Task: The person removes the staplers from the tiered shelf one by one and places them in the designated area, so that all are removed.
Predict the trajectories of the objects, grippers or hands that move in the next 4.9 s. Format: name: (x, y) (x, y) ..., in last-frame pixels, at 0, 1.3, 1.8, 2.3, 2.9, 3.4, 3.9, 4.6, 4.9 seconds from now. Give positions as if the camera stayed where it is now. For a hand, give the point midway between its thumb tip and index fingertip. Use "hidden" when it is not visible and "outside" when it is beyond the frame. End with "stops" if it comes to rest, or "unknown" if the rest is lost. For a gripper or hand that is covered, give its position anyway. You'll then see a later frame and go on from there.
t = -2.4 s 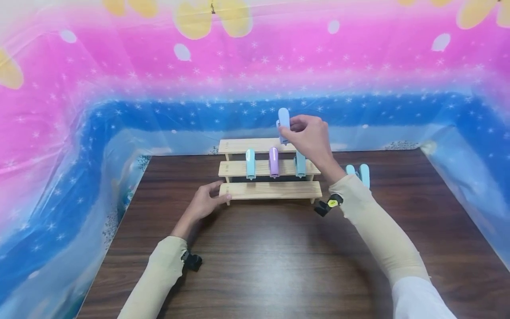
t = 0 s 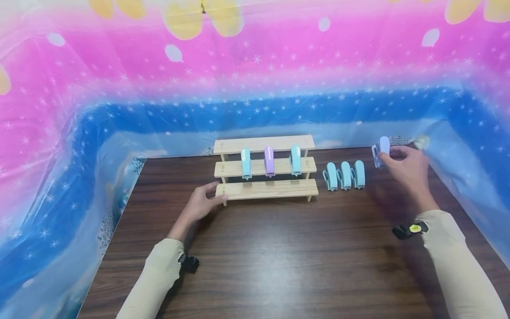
periwinkle blue stapler: (382, 151) (374, 173) stops
right hand: (372, 151) (366, 171) (365, 170) (371, 166) (357, 157) (333, 157) (308, 158) (292, 159) (291, 160)

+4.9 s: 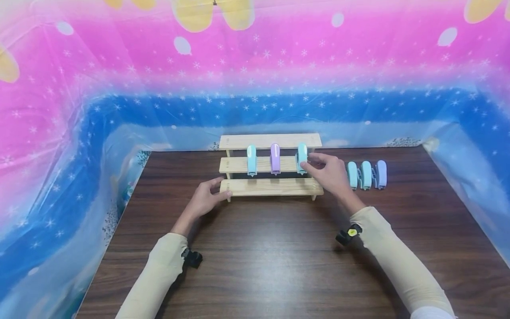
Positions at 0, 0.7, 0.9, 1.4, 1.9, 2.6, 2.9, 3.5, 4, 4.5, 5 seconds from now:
mint green stapler: (302, 158) (302, 158) (302, 158) (303, 159) (312, 156) (333, 152) (342, 151) (367, 148) (389, 151) (403, 158) (401, 165)
right hand: (297, 159) (294, 161) (294, 161) (296, 161) (305, 159) (324, 154) (332, 153) (357, 151) (378, 153) (391, 159) (391, 166)

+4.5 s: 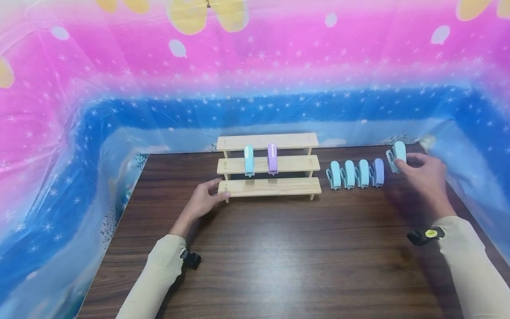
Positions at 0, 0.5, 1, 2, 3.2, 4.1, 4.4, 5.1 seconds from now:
mint green stapler: (398, 156) (397, 163) (393, 171) stops
right hand: (387, 157) (388, 164) (386, 170) (389, 163) (340, 148) (294, 150) (281, 150) (269, 156)

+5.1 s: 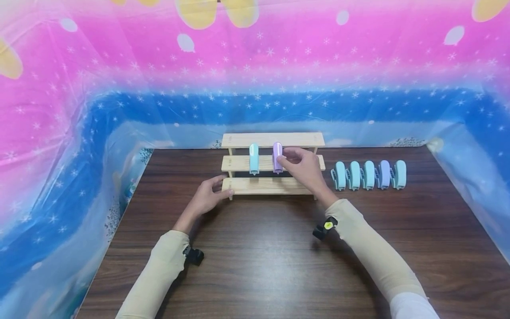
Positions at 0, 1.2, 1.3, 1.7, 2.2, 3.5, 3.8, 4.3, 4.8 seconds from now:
lilac purple stapler: (277, 157) (277, 157) (277, 157) (280, 156) (293, 153) (352, 148) (369, 148) (392, 150) (410, 153)
right hand: (274, 154) (270, 158) (271, 159) (274, 158) (286, 154) (342, 149) (358, 149) (381, 151) (399, 154)

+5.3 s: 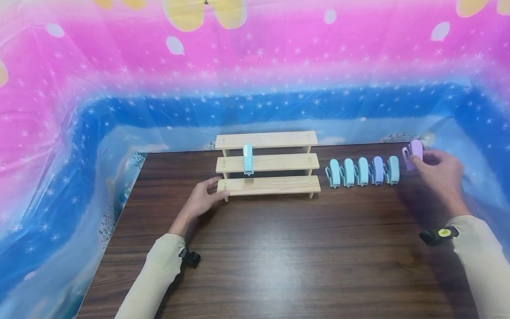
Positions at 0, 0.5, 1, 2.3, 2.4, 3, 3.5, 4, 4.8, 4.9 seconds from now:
lilac purple stapler: (414, 154) (413, 163) (409, 169) stops
right hand: (402, 155) (403, 163) (400, 169) (396, 153) (393, 151) (359, 146) (326, 146) (295, 148) (262, 157) (260, 158)

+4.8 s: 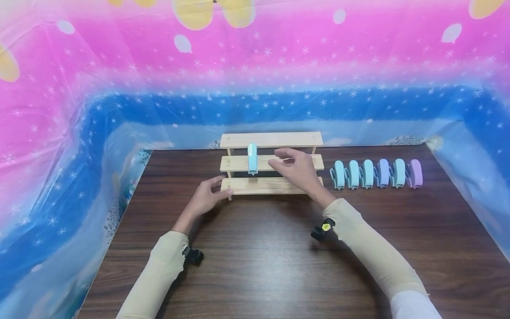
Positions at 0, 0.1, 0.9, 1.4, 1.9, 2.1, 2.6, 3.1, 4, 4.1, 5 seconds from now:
mint green stapler: (253, 159) (253, 159) (253, 159) (252, 159) (252, 158) (252, 158) (258, 158) (273, 154) (318, 146) (324, 146) (377, 148)
right hand: (267, 157) (264, 157) (251, 160) (247, 162) (248, 161) (248, 162) (253, 161) (268, 157) (310, 149) (315, 148) (367, 150)

